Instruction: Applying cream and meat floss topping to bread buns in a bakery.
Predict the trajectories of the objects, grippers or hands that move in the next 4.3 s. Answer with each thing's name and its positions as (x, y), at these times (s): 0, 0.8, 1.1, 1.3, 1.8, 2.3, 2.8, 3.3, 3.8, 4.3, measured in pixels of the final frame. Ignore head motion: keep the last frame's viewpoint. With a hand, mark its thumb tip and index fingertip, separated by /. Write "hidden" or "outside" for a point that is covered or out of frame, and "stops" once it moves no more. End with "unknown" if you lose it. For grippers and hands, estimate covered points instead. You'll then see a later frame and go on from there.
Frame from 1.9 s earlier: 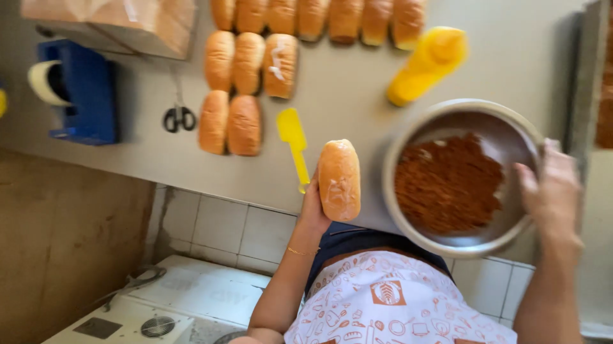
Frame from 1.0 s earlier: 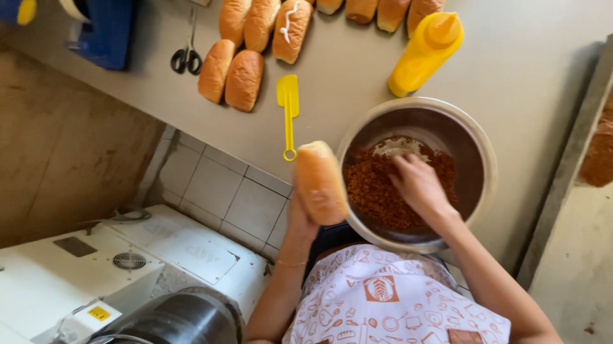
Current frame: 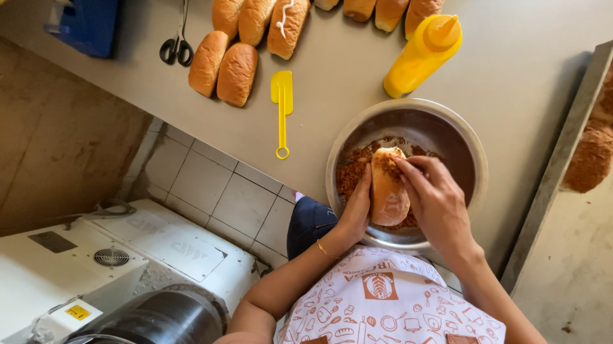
oblong golden bread bun: (389, 186) (389, 190) (387, 189) (386, 186) (387, 192) (382, 188) (382, 191) (384, 198) (373, 178) (379, 175)
left hand: (370, 168)/(382, 164) (371, 168)/(381, 166) (370, 166)/(381, 163) (369, 166)/(382, 161) (369, 169)/(382, 165) (364, 166)/(379, 164) (365, 170)/(376, 165) (369, 174)/(379, 168) (354, 158)/(370, 155) (357, 154)/(374, 152)
right hand: (406, 177)/(397, 164) (406, 175)/(391, 162) (403, 174)/(391, 167) (396, 183)/(390, 175) (398, 168)/(392, 164) (389, 182)/(384, 176) (376, 183)/(392, 149) (383, 165)/(392, 138) (396, 206)/(395, 176) (404, 181)/(396, 168)

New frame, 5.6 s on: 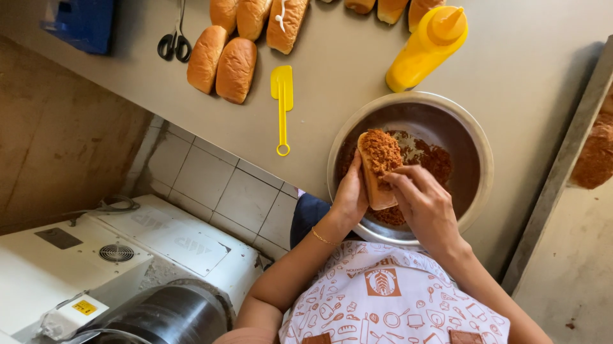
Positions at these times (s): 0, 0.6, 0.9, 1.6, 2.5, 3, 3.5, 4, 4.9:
oblong golden bread bun: (380, 169) (384, 176) (381, 174) (381, 174) (385, 179) (384, 181) stops
left hand: (359, 151)/(375, 148) (361, 158)/(377, 155) (358, 155)/(376, 151) (358, 155)/(374, 147) (365, 160)/(376, 153) stops
right hand: (394, 185)/(385, 177) (390, 175)/(385, 170) (387, 183)/(383, 171) (398, 188)/(395, 182) (376, 173)/(404, 135) (374, 162)/(393, 129) (388, 153)/(391, 125) (398, 153)/(401, 122) (383, 168)/(394, 120)

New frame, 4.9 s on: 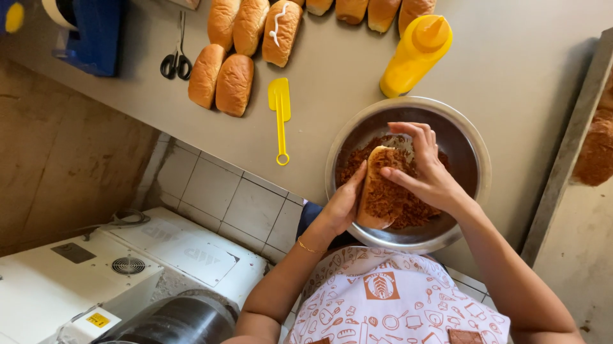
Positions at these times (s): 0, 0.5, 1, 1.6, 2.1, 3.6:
oblong golden bread bun: (381, 187) (382, 186) (383, 182) (381, 181) (381, 173) (383, 172)
left hand: (363, 165)/(381, 162) (354, 155)/(387, 155) (352, 149)/(385, 152) (348, 149)/(372, 151) stops
right hand: (379, 173)/(388, 125) (372, 184)/(383, 129) (370, 184)/(386, 129) (405, 203)/(401, 175) (408, 193)/(404, 186) (402, 188)/(398, 177)

